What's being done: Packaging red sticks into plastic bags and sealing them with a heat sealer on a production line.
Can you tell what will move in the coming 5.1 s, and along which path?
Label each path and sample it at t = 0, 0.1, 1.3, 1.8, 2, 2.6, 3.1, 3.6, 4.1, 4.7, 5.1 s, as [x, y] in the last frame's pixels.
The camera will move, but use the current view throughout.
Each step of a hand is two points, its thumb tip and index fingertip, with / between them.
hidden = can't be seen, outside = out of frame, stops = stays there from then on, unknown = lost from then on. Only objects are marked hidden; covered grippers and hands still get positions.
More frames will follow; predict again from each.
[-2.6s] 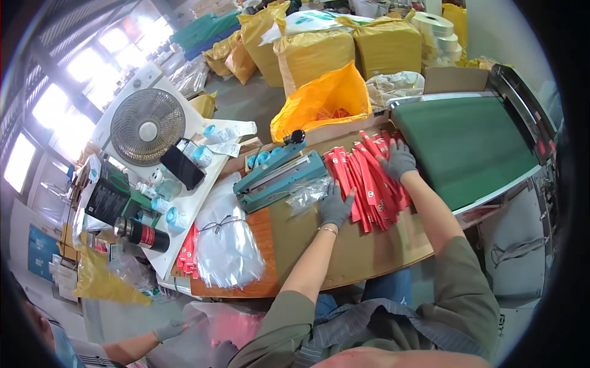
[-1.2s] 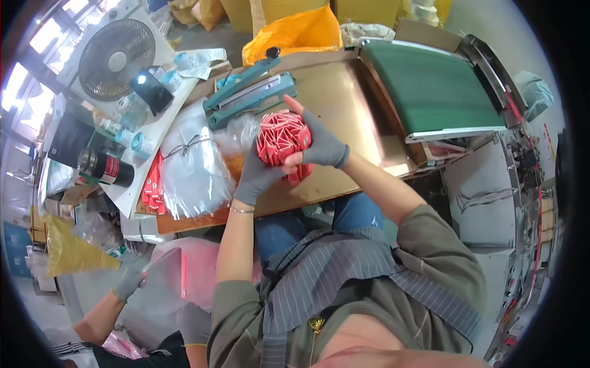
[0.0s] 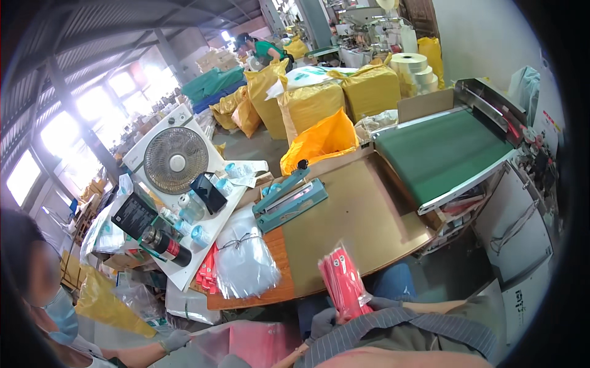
bundle of red sticks: [345, 283] [343, 286] [328, 221] [331, 225] [314, 215] [305, 219] [310, 235] [317, 248] [319, 256] [314, 257] [305, 247]
clear plastic bag: [342, 276] [340, 282] [329, 215] [333, 222] [321, 218] [310, 228] [313, 240] [317, 248] [321, 256] [317, 256] [309, 246]
left hand: [341, 304]/[335, 308] [350, 300]/[341, 306] [295, 203]/[296, 209] [307, 209]/[311, 206] [313, 209]/[317, 203] [315, 234]/[310, 224] [316, 245]/[305, 228] [317, 255]/[308, 235] [301, 238]/[306, 235] [299, 239]/[304, 238] [286, 236]/[296, 237]
right hand: [358, 294]/[344, 287] [353, 285]/[356, 284] [352, 187]/[352, 186] [356, 187]/[356, 183] [334, 195]/[339, 183] [304, 209]/[312, 206] [307, 220]/[306, 200] [314, 231]/[315, 223] [314, 239]/[314, 234] [317, 239]/[317, 234] [342, 232]/[341, 221]

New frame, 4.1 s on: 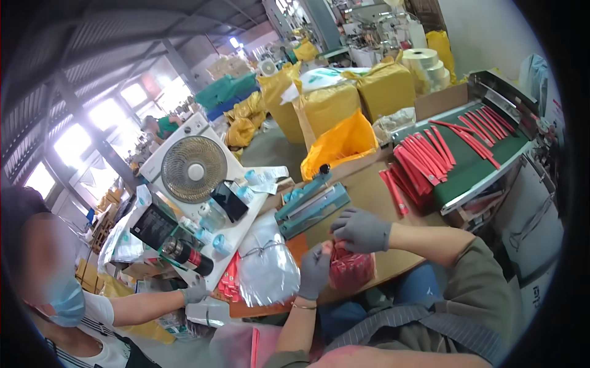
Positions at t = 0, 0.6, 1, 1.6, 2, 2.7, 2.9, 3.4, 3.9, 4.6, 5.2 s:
bundle of red sticks: [350, 267] [350, 267] [345, 259] [347, 266] [346, 258] [335, 243] [336, 245] [325, 259] [297, 283] stops
clear plastic bag: [350, 265] [350, 266] [345, 256] [348, 264] [345, 255] [334, 241] [336, 243] [325, 257] [298, 281] stops
bundle of red sticks: [417, 169] [417, 169] [417, 169] [417, 169] [417, 169] [417, 169] [417, 169] [390, 162] [392, 171] [426, 186] [410, 179]
single red stick: hidden hidden hidden hidden hidden hidden hidden hidden [469, 151] [469, 151] [426, 155]
left hand: [329, 247]/[334, 243] [327, 247]/[331, 246] [313, 245]/[324, 245] [328, 251]/[324, 239] [332, 236]/[332, 233] [313, 219]/[314, 221] [316, 232]/[319, 233] [330, 228]/[318, 223] [371, 216]/[353, 209] [361, 226]/[351, 221] [364, 232]/[351, 224]
right hand: [343, 247]/[342, 242] [346, 248]/[346, 243] [371, 240]/[370, 229] [342, 252]/[343, 240] [325, 217]/[333, 217] [326, 181]/[330, 180] [329, 182]/[332, 181] [393, 184]/[414, 164] [418, 169]/[419, 155] [425, 250]/[412, 226] [434, 167]/[437, 164]

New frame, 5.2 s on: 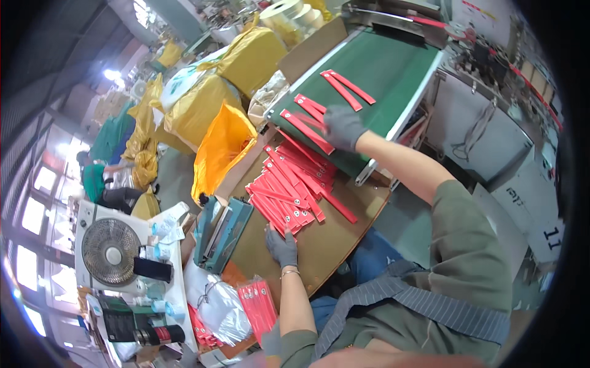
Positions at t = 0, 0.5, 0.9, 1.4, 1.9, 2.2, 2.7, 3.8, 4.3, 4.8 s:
bundle of red sticks: [290, 187] [282, 193] [290, 191] [310, 257] [232, 270] [257, 272] [292, 316] [314, 310] [312, 302] [232, 277]
clear plastic bag: hidden hidden hidden hidden hidden hidden [204, 341] [220, 324] [299, 310] [225, 284]
single red stick: [313, 121] [282, 137] hidden hidden hidden hidden hidden hidden hidden hidden
left hand: [286, 227]/[270, 223] [264, 206]/[257, 210] [274, 198]/[265, 203] [306, 254]/[305, 250] [273, 262]/[250, 243] [291, 260]/[271, 240] [250, 318]/[251, 316] [274, 261]/[278, 258] [338, 299]/[331, 305] [227, 243]/[228, 243]
right hand: [331, 128]/[333, 122] [292, 176]/[297, 158] [284, 151]/[303, 137] [307, 249]/[308, 247] [266, 272]/[233, 223] [264, 272]/[246, 234] [286, 270]/[286, 269] [280, 263]/[267, 257] [339, 275]/[344, 270] [266, 193]/[264, 189]

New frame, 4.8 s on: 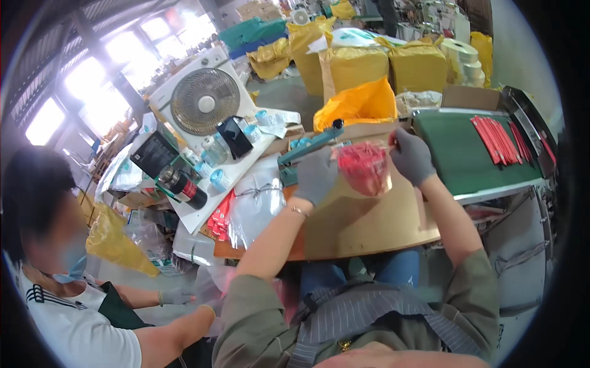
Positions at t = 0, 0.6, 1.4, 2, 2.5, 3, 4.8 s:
bundle of red sticks: [364, 167] [363, 180] [321, 169] [322, 179] [319, 201] stops
clear plastic bag: [364, 165] [363, 179] [320, 167] [321, 177] [319, 199] stops
clear plastic bag: hidden hidden hidden hidden [257, 226] [331, 217] [325, 177]
left hand: [340, 158]/[336, 161] [345, 166]/[350, 160] [312, 177]/[310, 175] [312, 195]/[312, 195] [259, 239]/[255, 240] [325, 222]/[328, 220] unknown
right hand: [396, 149]/[396, 146] [362, 176]/[371, 165] [326, 119]/[331, 115] [334, 139]/[343, 133] [358, 248]/[363, 229] [342, 230]/[344, 226] [334, 190]/[327, 166]

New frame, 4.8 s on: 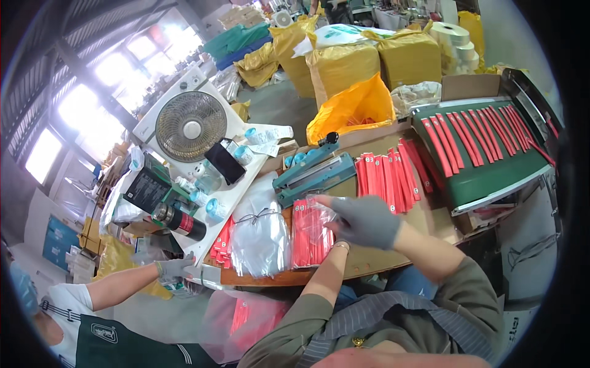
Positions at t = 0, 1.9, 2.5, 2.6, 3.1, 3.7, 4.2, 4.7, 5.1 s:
bundle of red sticks: [391, 178] [391, 178] [391, 178] [391, 178] [391, 178] [391, 178] [386, 179] [376, 182] [369, 255]
clear plastic bag: [321, 213] [324, 216] [325, 215] [321, 214] [321, 213] [317, 213] [346, 198] [322, 186] [327, 221]
single red stick: [540, 152] [540, 152] [540, 152] [540, 152] [471, 180] [447, 141] hidden hidden hidden
right hand: [331, 228]/[322, 201] outside outside outside/[300, 363] [456, 187]/[462, 175] [434, 146]/[445, 137] [373, 176]/[386, 174] [371, 211]/[368, 169] [341, 227]/[345, 195]

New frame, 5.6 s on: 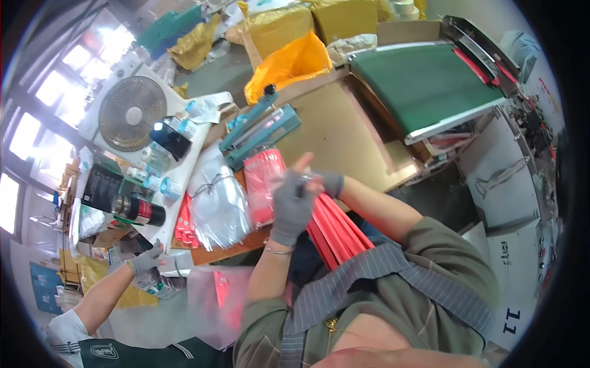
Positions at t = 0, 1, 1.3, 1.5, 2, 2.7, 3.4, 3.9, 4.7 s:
bundle of red sticks: [264, 185] [264, 185] [264, 185] [264, 185] [264, 185] [264, 185] [277, 219] [162, 276] [221, 298]
clear plastic bag: [264, 182] [264, 182] [264, 182] [264, 182] [264, 182] [264, 182] [277, 219] [162, 276] [221, 298]
bundle of red sticks: [334, 230] [324, 131] [327, 146] [326, 149] [285, 168] [277, 169] [273, 181] [151, 264] [223, 296]
clear plastic bag: [288, 182] [324, 128] [325, 141] [325, 145] [284, 163] [276, 167] [272, 179] [148, 264] [223, 294]
left hand: [293, 181]/[296, 171] [293, 119]/[293, 125] [288, 121]/[292, 123] [286, 124]/[291, 122] [279, 161]/[268, 142] [263, 156]/[261, 155] [256, 181]/[257, 185] [182, 283]/[157, 287] [220, 233]/[215, 229]
right hand: [296, 181]/[283, 177] [345, 100]/[347, 98] [352, 107]/[354, 106] [349, 103]/[352, 99] [278, 117]/[285, 121] [272, 104]/[274, 104] [277, 173]/[288, 163] [212, 247]/[200, 228] [281, 212]/[280, 206]

